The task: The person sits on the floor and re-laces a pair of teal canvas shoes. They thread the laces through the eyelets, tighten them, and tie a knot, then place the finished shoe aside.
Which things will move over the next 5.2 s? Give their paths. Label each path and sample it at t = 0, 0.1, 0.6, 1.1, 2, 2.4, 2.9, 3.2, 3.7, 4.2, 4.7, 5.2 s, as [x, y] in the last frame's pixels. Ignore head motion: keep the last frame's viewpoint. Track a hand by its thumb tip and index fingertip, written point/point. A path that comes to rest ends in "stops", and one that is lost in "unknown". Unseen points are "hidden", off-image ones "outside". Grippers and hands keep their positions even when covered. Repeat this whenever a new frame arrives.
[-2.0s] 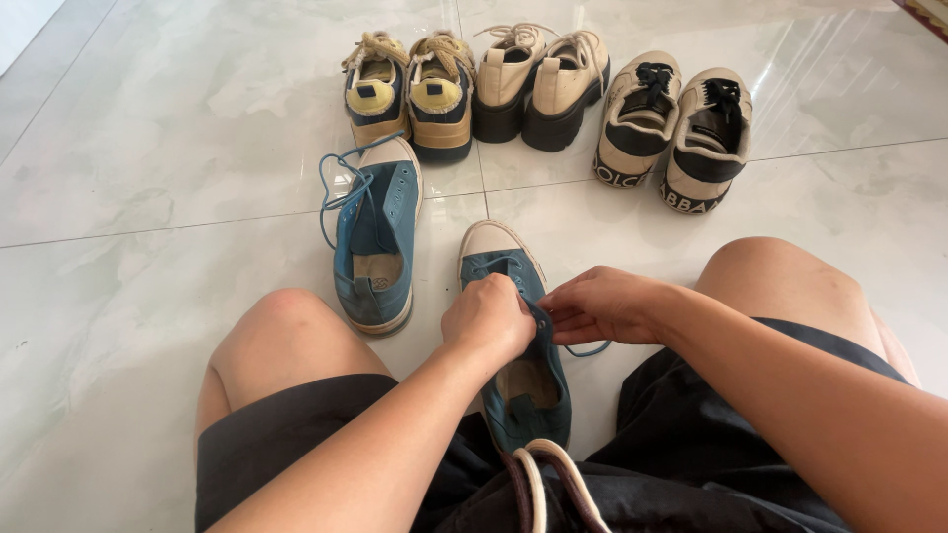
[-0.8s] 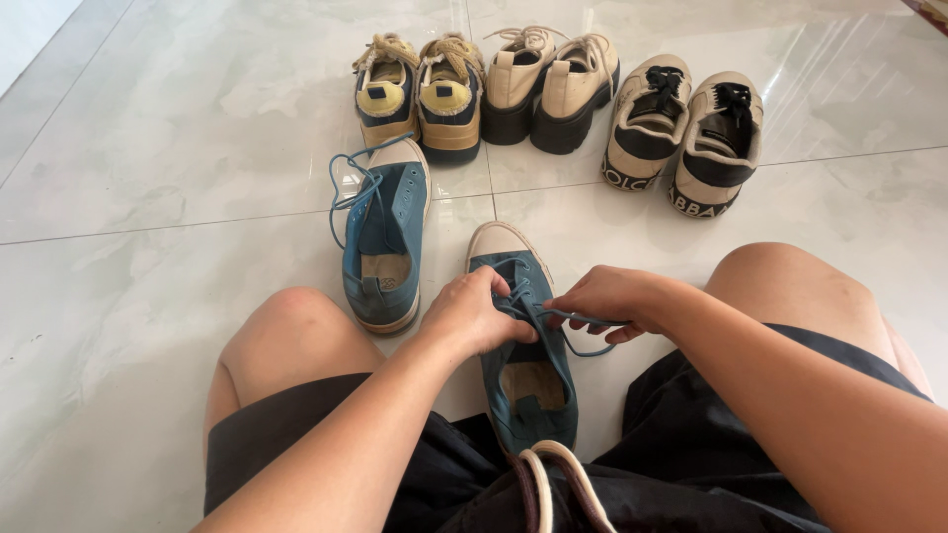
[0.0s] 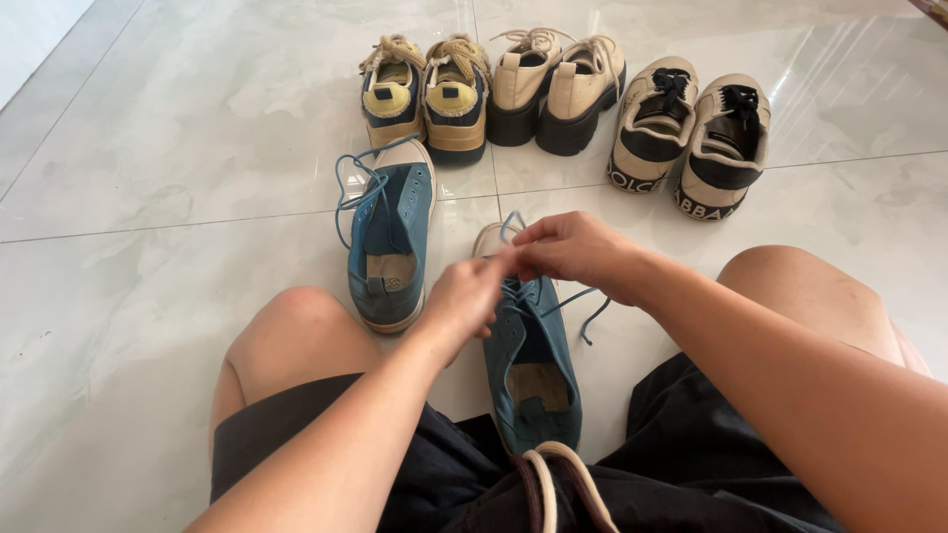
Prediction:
teal shoelace: [521, 284] [518, 288] [532, 287] [514, 297] [506, 298] [506, 298] [502, 298] [505, 297] [500, 301] [527, 289] [538, 300] [540, 296]
left hand: [510, 256]/[507, 285] [498, 242]/[501, 267] [543, 257]/[535, 265] [514, 342]/[498, 336] [494, 342]/[499, 325] [493, 342]/[495, 317] [495, 336]/[498, 318] [487, 312]/[497, 317] [335, 215]/[353, 220] [507, 276]/[511, 278] [523, 307]/[527, 311] [526, 310]/[523, 308]
right hand: [521, 253]/[514, 252] [515, 278]/[507, 276] [508, 207]/[499, 216] [527, 315]/[529, 313] [510, 323]/[519, 311] [510, 326]/[517, 314] [507, 320]/[509, 310] [517, 323]/[513, 305] [542, 345]/[554, 309] [550, 315]/[544, 309] stops

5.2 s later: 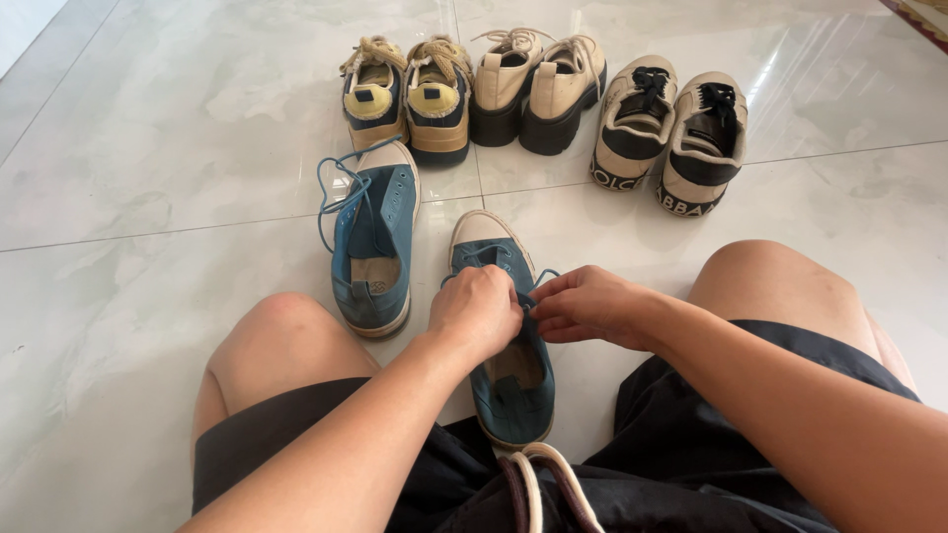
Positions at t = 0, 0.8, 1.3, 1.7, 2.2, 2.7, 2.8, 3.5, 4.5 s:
teal shoelace: [527, 296] [532, 288] [515, 290] [513, 285] [492, 289] [490, 290] [490, 290] [486, 289] [498, 287]
left hand: [514, 309]/[510, 308] [496, 330]/[481, 274] [505, 334]/[475, 299] [498, 329]/[477, 311] [479, 323]/[474, 319] [480, 323]/[475, 311] [480, 323]/[475, 311] [473, 303]/[475, 310] [447, 316]/[405, 257]
right hand: [538, 310]/[530, 304] [652, 212]/[628, 220] [527, 269]/[537, 296] [534, 227]/[523, 243] [494, 280]/[498, 281] [507, 312]/[510, 308] [504, 313]/[508, 309] [502, 326]/[504, 288] [527, 294]/[526, 309]

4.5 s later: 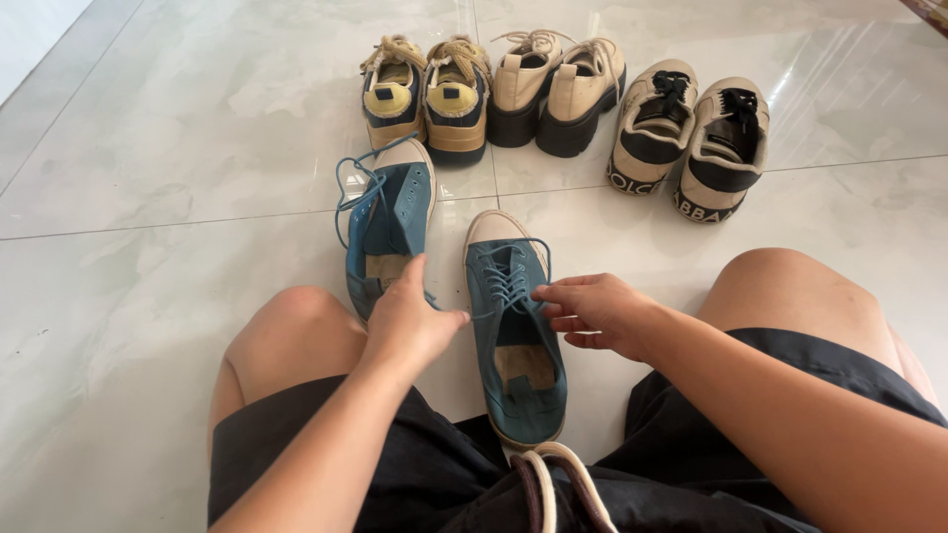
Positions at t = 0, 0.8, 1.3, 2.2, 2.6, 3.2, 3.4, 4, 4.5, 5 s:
teal shoelace: [508, 284] [510, 286] [510, 286] [516, 278] [519, 279] [517, 281] [518, 282] [545, 280] [550, 253] [562, 279]
left hand: [457, 312]/[416, 253] [508, 338]/[483, 333] [483, 287]/[484, 320] [486, 253]/[493, 272] [464, 211]/[475, 234] [469, 209]/[471, 221] [478, 205]/[455, 183] [556, 230]/[547, 238] [553, 229]/[559, 255] [559, 264]/[559, 278]
right hand: [537, 293]/[536, 307] [539, 332]/[536, 306] [542, 303]/[542, 303] [553, 246]/[543, 257] [554, 210]/[551, 219] [561, 210]/[556, 216] [572, 212]/[569, 219] [592, 202]/[585, 207] [577, 209]/[563, 215] [577, 263]/[573, 272]

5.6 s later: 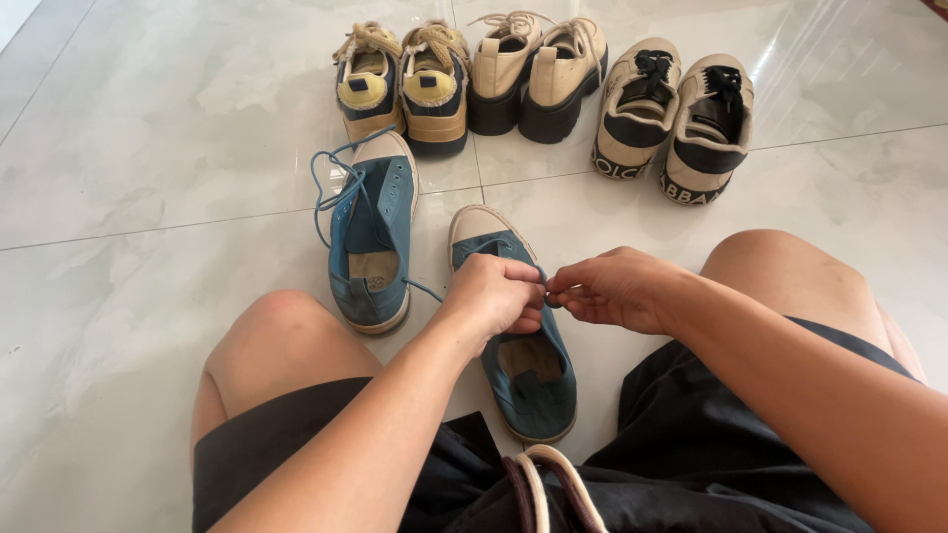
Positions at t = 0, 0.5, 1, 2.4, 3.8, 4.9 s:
teal shoelace: [544, 287] [541, 283] [544, 271] [550, 276] [541, 255] [538, 261]
left hand: [537, 289]/[544, 279] [538, 282]/[535, 296] [540, 272]/[530, 279] [550, 281]/[545, 272] [545, 265]/[537, 269] [531, 257]/[531, 267]
right hand: [553, 280]/[553, 289] [544, 275]/[548, 286] [542, 271]/[542, 282] [570, 269]/[570, 266] [575, 224]/[551, 247] [570, 251]/[580, 271]

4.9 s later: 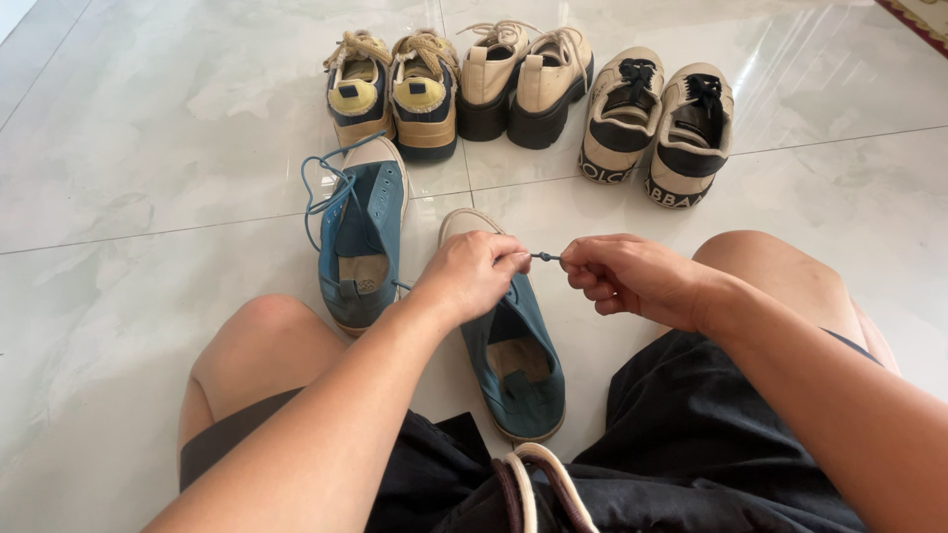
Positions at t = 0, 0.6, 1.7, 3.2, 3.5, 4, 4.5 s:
teal canvas shoe: [505, 324] [505, 324] [505, 324] [507, 323] [521, 306] [512, 310] [512, 310]
teal shoelace: [533, 262] [518, 288] [516, 276] [487, 284] [485, 264] [499, 252] [506, 246]
left hand: [527, 258]/[527, 268] [497, 286]/[492, 274] [518, 212]/[518, 223] [450, 278]/[445, 294] [440, 219]/[449, 233] [507, 239]/[496, 234] [480, 201]/[503, 252]
right hand: [565, 252]/[575, 272] [574, 255]/[573, 259] [527, 248]/[521, 243] [554, 335]/[540, 299] [561, 276]/[555, 244] [506, 212]/[502, 219] [515, 185]/[514, 192]

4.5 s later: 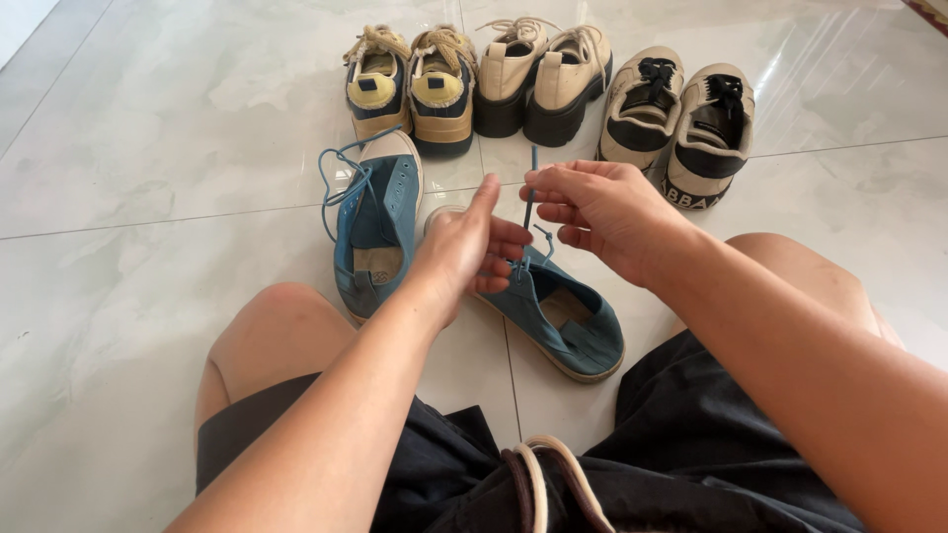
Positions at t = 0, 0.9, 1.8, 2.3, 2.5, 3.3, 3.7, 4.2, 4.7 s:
teal shoelace: [526, 234] [529, 260] [516, 269] [525, 273] [518, 266] [516, 276] [511, 270] [519, 270] [525, 271]
left hand: [501, 189]/[522, 241] [517, 255]/[531, 255] [512, 255]/[512, 270] [518, 275]/[527, 267] [513, 272]/[521, 263] [510, 277]/[518, 280] [500, 263]/[503, 273] [508, 255]/[510, 258] [522, 276]/[515, 265]
right hand: [537, 173]/[536, 180] [542, 254]/[541, 264] [529, 274]/[528, 281] [533, 271]/[534, 279] [529, 264]/[527, 276] [527, 273]/[527, 290] [519, 264]/[519, 275] [524, 258]/[525, 280] [523, 260]/[527, 279]

